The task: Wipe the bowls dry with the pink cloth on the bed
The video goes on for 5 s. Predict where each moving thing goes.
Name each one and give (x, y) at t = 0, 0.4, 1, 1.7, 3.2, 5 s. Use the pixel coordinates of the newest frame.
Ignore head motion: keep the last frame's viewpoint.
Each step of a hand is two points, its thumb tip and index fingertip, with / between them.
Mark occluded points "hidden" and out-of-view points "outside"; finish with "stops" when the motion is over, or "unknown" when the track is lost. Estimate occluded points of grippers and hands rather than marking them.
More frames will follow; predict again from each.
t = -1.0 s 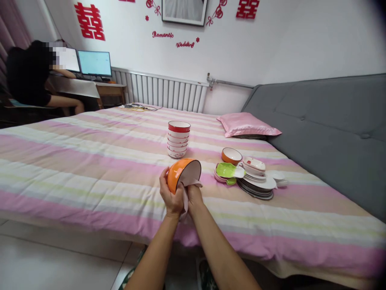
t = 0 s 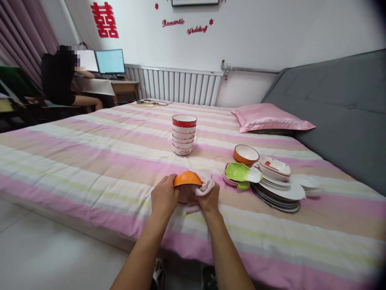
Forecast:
orange bowl with white interior: (188, 185) (186, 186) (183, 185) (187, 182) (195, 177) (189, 179)
pink cloth: (203, 190) (200, 189) (191, 191) (192, 190) (197, 188) (192, 188)
left hand: (174, 186)/(177, 176) (167, 188)/(174, 179) (166, 184)/(170, 181) (170, 184)/(176, 185) (184, 181)/(186, 181) (175, 181)/(181, 186)
right hand: (198, 188)/(201, 190) (195, 188)/(196, 189) (191, 183)/(192, 181) (198, 180)/(203, 179) stops

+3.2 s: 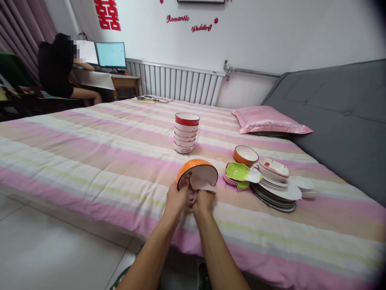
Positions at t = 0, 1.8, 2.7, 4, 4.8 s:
left hand: (187, 178)/(188, 179) (178, 178)/(183, 183) (186, 180)/(185, 182) (179, 180)/(184, 184) (185, 179)/(185, 181)

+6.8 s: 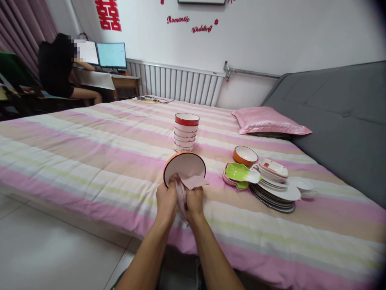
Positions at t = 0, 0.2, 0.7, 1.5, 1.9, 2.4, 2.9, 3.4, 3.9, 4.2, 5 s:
orange bowl with white interior: (185, 169) (183, 167) (190, 170) (191, 174) (188, 177) (194, 172) (194, 173) (190, 179) (187, 186) (196, 176) (196, 176)
pink cloth: (187, 187) (186, 185) (190, 188) (188, 194) (190, 194) (191, 194) (193, 194) (193, 195) (193, 199) (197, 197) (197, 195)
left hand: (173, 178)/(175, 178) (173, 174)/(175, 176) (178, 174)/(179, 180) (175, 178)/(177, 186) (172, 181)/(174, 186) (186, 179)/(178, 173) (194, 188)/(185, 172) (187, 183)/(181, 180) (184, 180)/(179, 187) (190, 182)/(177, 165) (196, 191)/(185, 166)

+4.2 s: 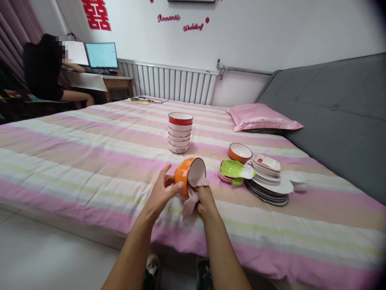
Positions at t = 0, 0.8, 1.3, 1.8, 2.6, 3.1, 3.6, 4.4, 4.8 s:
orange bowl with white interior: (190, 176) (190, 176) (184, 185) (184, 189) (193, 177) (188, 181) (184, 189) (195, 177) (192, 179)
pink cloth: (192, 196) (191, 194) (191, 198) (190, 200) (195, 194) (193, 197) (191, 199) (198, 190) (194, 194)
left hand: (184, 182)/(171, 165) (189, 191)/(179, 166) (181, 187)/(183, 179) (182, 182)/(181, 174) (197, 191)/(185, 181) (190, 189)/(181, 169) (183, 185)/(183, 181) (199, 190)/(185, 168) (192, 190)/(181, 168)
right hand: (190, 182)/(189, 177) (188, 179)/(187, 173) (188, 185)/(187, 179) (189, 184)/(188, 178) (194, 181)/(194, 178) (192, 181)/(192, 177) (191, 186)/(188, 177) (197, 180)/(198, 177) (196, 179)/(196, 176)

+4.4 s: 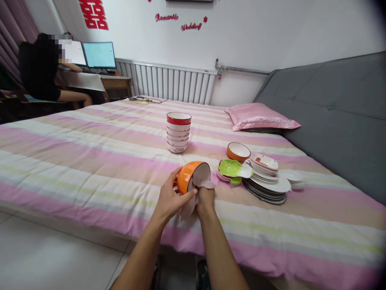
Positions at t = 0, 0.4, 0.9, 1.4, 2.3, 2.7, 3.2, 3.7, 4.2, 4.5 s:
orange bowl with white interior: (193, 176) (190, 179) (182, 192) (180, 196) (189, 179) (184, 189) (178, 204) (187, 181) (189, 178) (188, 182)
pink cloth: (196, 189) (192, 194) (188, 199) (186, 201) (192, 196) (189, 200) (186, 203) (189, 195) stops
left hand: (197, 189)/(184, 168) (190, 190)/(179, 168) (181, 185)/(183, 176) (176, 178)/(182, 178) (190, 188)/(179, 168) (182, 187)/(183, 175) (177, 188)/(176, 197) (176, 173)/(175, 170) (190, 188)/(183, 171) (182, 190)/(182, 171)
right hand: (196, 180)/(196, 177) (195, 179)/(194, 176) (188, 184)/(187, 178) (187, 184)/(187, 178) (194, 181)/(193, 178) (190, 183)/(189, 179) (186, 191)/(180, 182) (193, 180)/(194, 177) stops

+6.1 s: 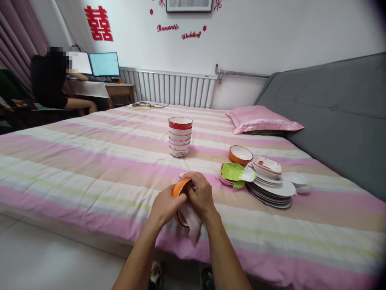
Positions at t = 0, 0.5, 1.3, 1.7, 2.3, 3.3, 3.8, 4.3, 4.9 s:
pink cloth: (191, 216) (192, 214) (192, 211) (192, 211) stops
left hand: (183, 195)/(185, 190) (184, 196)/(186, 192) (182, 194)/(185, 190) (180, 192)/(183, 186) (179, 192)/(182, 186) (178, 197)/(180, 178) (176, 194)/(179, 176) stops
right hand: (190, 185)/(182, 178) (189, 184)/(184, 179) (191, 185)/(186, 180) (187, 184)/(188, 176) (194, 185)/(188, 174) (192, 181)/(186, 172) (191, 179)/(196, 163) (193, 184)/(190, 175) (192, 182)/(188, 176)

